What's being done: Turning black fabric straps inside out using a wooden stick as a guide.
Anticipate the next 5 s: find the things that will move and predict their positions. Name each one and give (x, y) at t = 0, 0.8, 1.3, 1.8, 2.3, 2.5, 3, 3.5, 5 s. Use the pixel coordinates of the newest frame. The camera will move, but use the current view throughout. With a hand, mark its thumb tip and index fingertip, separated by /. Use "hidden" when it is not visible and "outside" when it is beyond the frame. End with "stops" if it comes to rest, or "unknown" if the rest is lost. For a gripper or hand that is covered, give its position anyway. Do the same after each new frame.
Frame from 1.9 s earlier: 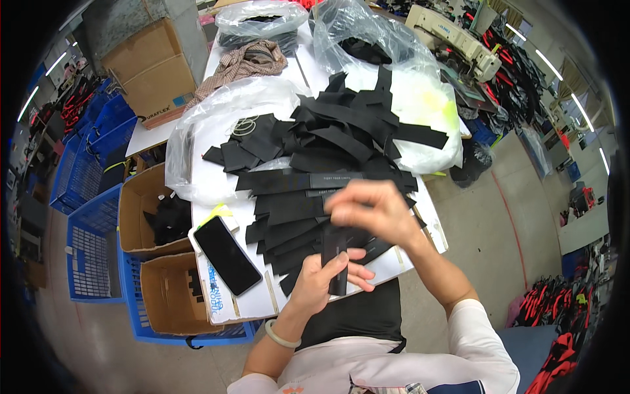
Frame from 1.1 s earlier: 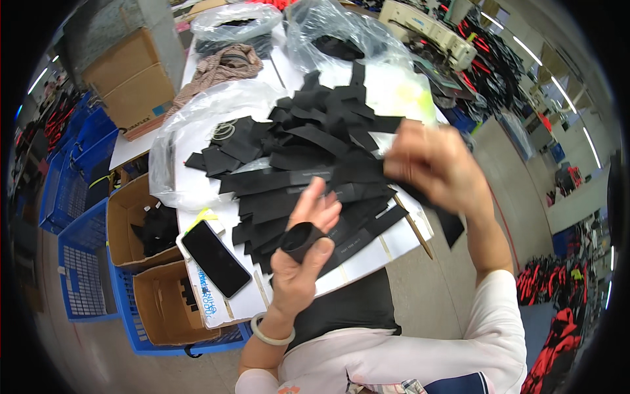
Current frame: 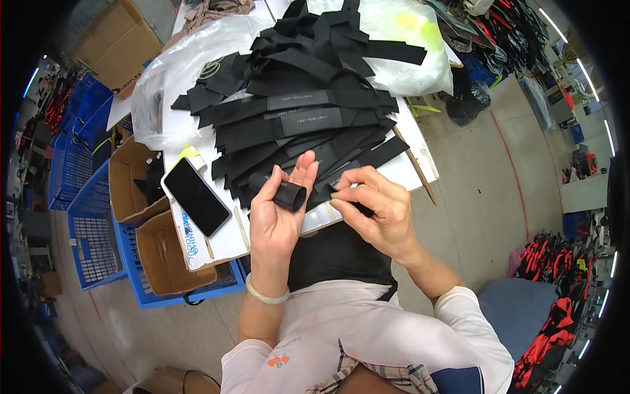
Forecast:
long black fabric strap: (358, 208) (314, 228) (312, 212) (315, 214) (325, 209) (321, 221) (324, 227) (345, 237) (344, 219)
black label sleeve with printed text: (283, 193) (258, 172) (266, 176) (257, 180) (312, 215) (311, 226) (317, 230) (339, 254) (343, 254)
left hand: (276, 169)/(293, 164) (263, 163)/(271, 168) (282, 159)/(292, 175) (280, 163)/(297, 183) (350, 205)/(328, 213) (355, 224)/(329, 227) (363, 232)/(338, 233) (372, 280)/(351, 267) (371, 267)/(360, 262)
right hand: (339, 205)/(344, 199) (310, 247)/(301, 211) (314, 223)/(309, 203) (312, 233)/(313, 214) (310, 236)/(313, 206) (322, 238)/(326, 204) (344, 230)/(347, 219) (342, 226)/(340, 214) (349, 187)/(355, 189)

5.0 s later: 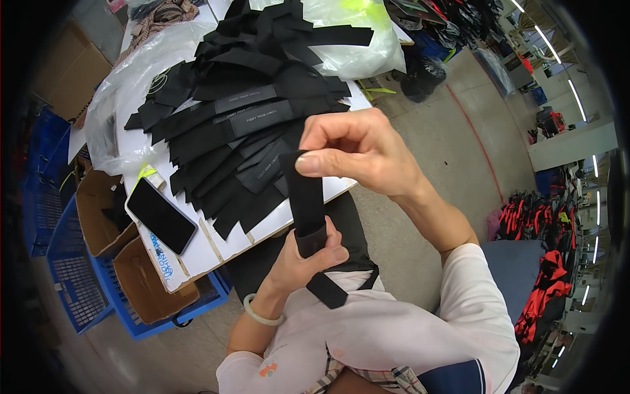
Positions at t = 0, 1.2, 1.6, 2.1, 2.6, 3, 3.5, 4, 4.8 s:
long black fabric strap: (307, 207) (244, 115) (221, 109) stops
black label sleeve with printed text: (312, 242) (253, 116) (233, 102) (237, 104) (242, 106) stops
short black fabric sleeve: hidden hidden hidden (154, 77) (320, 165) (374, 195) (388, 206) (411, 212) (442, 208)
left hand: (343, 251)/(331, 247) (322, 177)/(315, 181) (304, 179)/(300, 174) (307, 181)/(304, 174) (317, 170)/(323, 162) (371, 184)/(374, 187) (384, 193)/(386, 192) (400, 206)/(405, 203) (423, 224)/(434, 191)
right hand: (301, 168)/(309, 171) (242, 104)/(255, 115) (201, 107)/(206, 99) (164, 80)/(169, 76) (327, 212)/(336, 183) (372, 241)/(381, 227) (396, 232)/(395, 221) (422, 228)/(423, 227) (443, 226)/(452, 225)

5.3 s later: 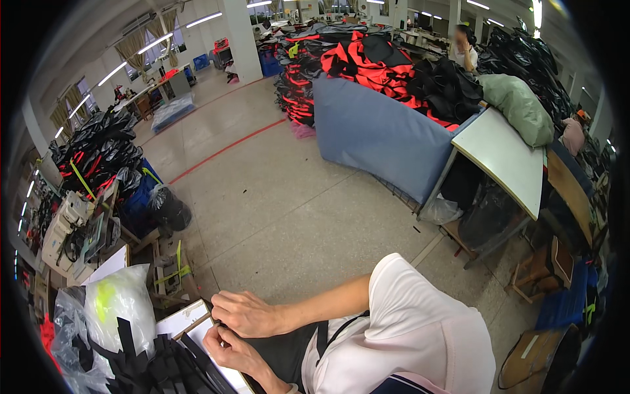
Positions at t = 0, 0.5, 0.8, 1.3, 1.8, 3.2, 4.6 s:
short black fabric sleeve: (219, 325) (215, 324) (232, 333) (199, 333) (197, 355) (204, 375) (198, 372)
left hand: (221, 330)/(216, 328) (214, 332)/(209, 329) (221, 334)/(222, 329) (211, 345)/(210, 341) (204, 363)/(203, 355) (195, 378)/(202, 375) (207, 381)/(204, 378)
right hand: (224, 323)/(222, 315) (222, 328)/(224, 322) (223, 329)/(231, 329) (216, 337)/(209, 335) (205, 348)/(198, 339) (204, 372)/(202, 368) (202, 369)/(198, 364)

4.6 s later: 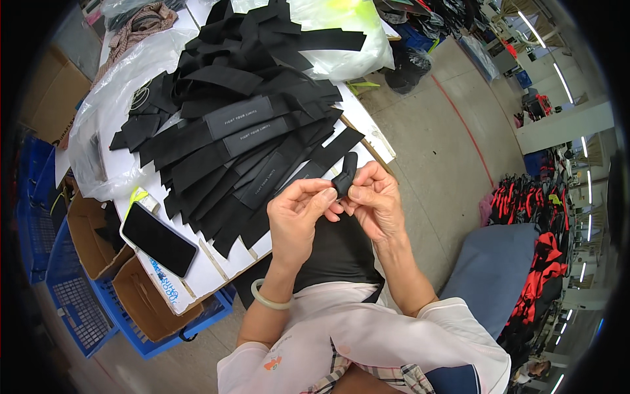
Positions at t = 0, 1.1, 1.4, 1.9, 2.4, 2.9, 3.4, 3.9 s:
short black fabric sleeve: (345, 177) (302, 175) (315, 193) (304, 181) (309, 178) (308, 182) (293, 199) (294, 205)
left hand: (330, 191)/(331, 184) (308, 197)/(305, 195) (307, 193)/(308, 188) (274, 178)/(281, 167) (285, 183)/(289, 173) (292, 185)/(289, 174) (277, 178)/(284, 164) (268, 179)/(287, 177)
right hand: (355, 189)/(360, 180) (325, 183)/(332, 184) (314, 182)/(326, 193) (337, 150)/(333, 154) (326, 179)/(331, 170) (319, 193)/(321, 182) (298, 212)/(293, 220) (306, 209)/(304, 256)

